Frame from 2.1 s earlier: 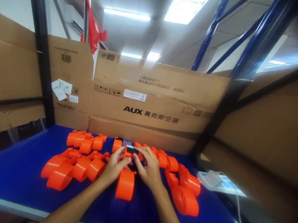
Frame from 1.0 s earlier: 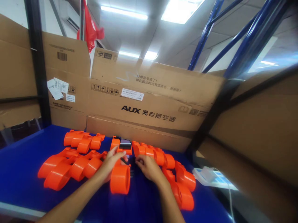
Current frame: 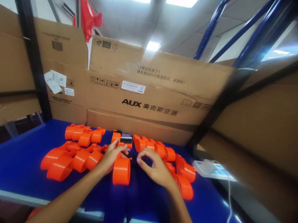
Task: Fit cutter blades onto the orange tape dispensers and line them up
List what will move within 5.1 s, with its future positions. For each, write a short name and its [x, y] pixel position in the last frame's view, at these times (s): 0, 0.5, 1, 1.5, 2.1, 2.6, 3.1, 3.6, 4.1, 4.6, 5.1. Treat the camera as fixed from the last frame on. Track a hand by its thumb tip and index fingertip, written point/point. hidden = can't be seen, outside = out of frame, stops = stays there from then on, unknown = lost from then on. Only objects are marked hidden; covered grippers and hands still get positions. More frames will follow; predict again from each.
orange tape dispenser: [122, 164] [122, 165] [123, 165] [124, 166] [124, 167] [124, 168] [123, 168] [126, 174] [122, 171] [119, 164] [119, 164]
black blade holder: [126, 140] [126, 140] [127, 140] [126, 141] [127, 141] [128, 142] [129, 142] [132, 147] hidden hidden hidden
blue plastic side plate: hidden hidden [138, 142] [136, 142] [136, 148] [133, 150] [137, 147] [137, 150] [130, 145] [123, 140] [122, 139]
left hand: [127, 144]/[126, 142] [127, 144]/[126, 142] [128, 144]/[128, 143] [127, 143]/[127, 142] [129, 145]/[129, 143] [129, 145]/[129, 143] [129, 145]/[129, 143] [133, 153]/[135, 141] [133, 148]/[135, 144] [122, 136]/[128, 141] [120, 136]/[128, 141]
right hand: [138, 159]/[139, 162] [137, 195]/[138, 194] [141, 141]/[144, 138] [137, 143]/[139, 139] [135, 147]/[138, 150] [133, 148]/[137, 152] [140, 146]/[143, 148] [140, 143]/[135, 140] [133, 146]/[137, 145] [136, 160]/[136, 142] [138, 163]/[133, 151]

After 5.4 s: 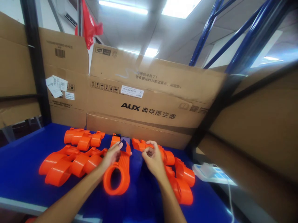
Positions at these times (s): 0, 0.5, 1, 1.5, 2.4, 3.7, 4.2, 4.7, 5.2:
orange tape dispenser: [119, 170] [119, 174] [122, 173] [135, 158] [131, 153] [126, 148] [148, 149] [135, 151] [107, 133]
black blade holder: hidden hidden hidden hidden hidden hidden [165, 135] [147, 133] [112, 128]
blue plastic guard sheet: hidden [137, 151] [135, 149] [141, 148] [140, 154] [135, 155] [159, 145] [145, 145] hidden
left hand: [123, 142]/[128, 145] [124, 143]/[130, 144] [125, 144]/[131, 144] [125, 148]/[122, 139] [127, 157]/[125, 138] [127, 153]/[121, 144] [135, 165]/[134, 144] [132, 163]/[130, 142] [109, 132]/[106, 127]
right hand: [142, 151]/[146, 143] [140, 147]/[134, 141] [137, 151]/[133, 141] [139, 152]/[140, 140] [133, 160]/[137, 141] [132, 160]/[133, 145] [157, 151]/[148, 139] [152, 148]/[140, 141] [159, 145]/[144, 140]

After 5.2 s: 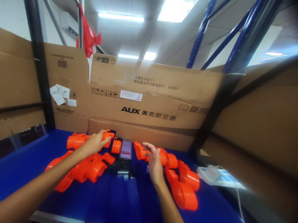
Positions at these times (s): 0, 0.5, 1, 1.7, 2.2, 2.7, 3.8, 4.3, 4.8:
orange tape dispenser: [107, 138] [108, 141] [106, 145] stops
orange tape dispenser: hidden hidden hidden [98, 131] [129, 164] [134, 169] [116, 157] [117, 161] [120, 168]
metal cutter blade: hidden hidden hidden hidden hidden hidden [130, 172] [139, 154] [140, 150]
left hand: [110, 136]/[107, 131] [113, 138]/[109, 136] [111, 138]/[109, 136] [98, 139]/[105, 127] [123, 179]/[143, 155] [137, 152]/[141, 149] [117, 143]/[118, 150] [119, 146]/[120, 151] [121, 149]/[122, 153]
right hand: [159, 147]/[144, 143] [159, 149]/[143, 147] [160, 149]/[142, 148] [158, 148]/[143, 149] [145, 147]/[141, 142] [146, 147]/[141, 146] [134, 173]/[131, 174] [142, 152]/[141, 154] [141, 152]/[144, 151]

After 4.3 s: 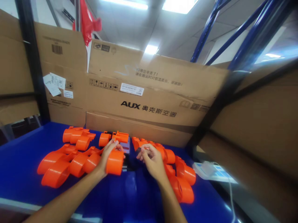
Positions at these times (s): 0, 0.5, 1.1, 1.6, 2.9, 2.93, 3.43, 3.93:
orange tape dispenser: [116, 155] [119, 163] [119, 164] [119, 164] [121, 169] stops
metal cutter blade: [139, 150] [141, 145] [141, 150] [140, 147] [138, 145] [138, 145] [135, 141] [131, 140]
left hand: [119, 141]/[119, 146] [121, 144]/[121, 148] [122, 145]/[121, 148] [122, 145]/[121, 148] [124, 146]/[124, 148] [124, 146]/[124, 148] [122, 144]/[122, 149] [124, 145]/[126, 148]
right hand: [142, 148]/[140, 150] [141, 148]/[144, 146] [142, 147]/[144, 146] [140, 148]/[142, 136] [139, 148]/[139, 144] [138, 148]/[139, 144] [141, 146]/[141, 143] [137, 150]/[135, 142]

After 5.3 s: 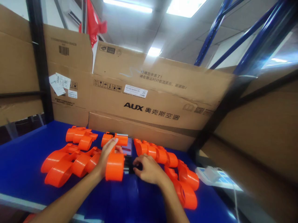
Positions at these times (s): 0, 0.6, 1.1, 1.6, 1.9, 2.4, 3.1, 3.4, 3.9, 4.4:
orange tape dispenser: [116, 160] [117, 161] [117, 161] [124, 170] [126, 173] [127, 175] [123, 170] stops
metal cutter blade: [122, 134] [123, 135] [124, 136] [129, 142] hidden hidden hidden hidden hidden hidden
black blade holder: [134, 166] [133, 168] [133, 165] [137, 145] [132, 147] [132, 147] [128, 145] stops
blue plastic side plate: hidden hidden hidden hidden hidden hidden hidden hidden [141, 163] [139, 151]
left hand: [118, 139]/[118, 147] [118, 140]/[118, 146] [119, 140]/[119, 145] [127, 146]/[127, 145] [130, 150]/[131, 146] [132, 153]/[132, 147] [129, 151]/[127, 149] stops
right hand: [136, 168]/[133, 165] [134, 172]/[131, 169] [135, 165]/[133, 163] [140, 150]/[139, 143] [138, 152]/[135, 147] [137, 153]/[134, 148] [146, 158]/[144, 159] [140, 163]/[140, 163] [141, 165]/[139, 163] [141, 153]/[140, 150]

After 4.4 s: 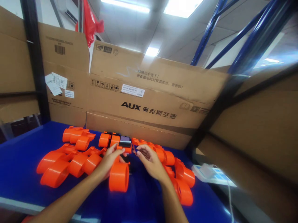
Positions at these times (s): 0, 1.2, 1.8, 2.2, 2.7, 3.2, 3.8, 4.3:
orange tape dispenser: [120, 170] [121, 173] [121, 174] [121, 174] [120, 174] [120, 174] [120, 174] [119, 185]
black blade holder: [125, 144] [127, 147] [127, 148] [128, 148] [128, 147] [128, 147] [128, 148] [133, 153]
blue plastic side plate: [136, 149] [134, 154] [133, 155] [134, 155] [133, 155] [132, 154] [132, 155] [137, 160]
left hand: [126, 148]/[125, 147] [127, 151]/[127, 147] [128, 152]/[127, 148] [127, 152]/[128, 148] [127, 151]/[127, 148] [128, 151]/[128, 149] [129, 151]/[128, 150] [132, 158]/[134, 147]
right hand: [138, 152]/[137, 149] [133, 156]/[136, 158] [133, 157]/[137, 160] [133, 156]/[137, 160] [133, 157]/[138, 161] [132, 156]/[137, 159] [132, 157]/[137, 160] [141, 153]/[135, 144]

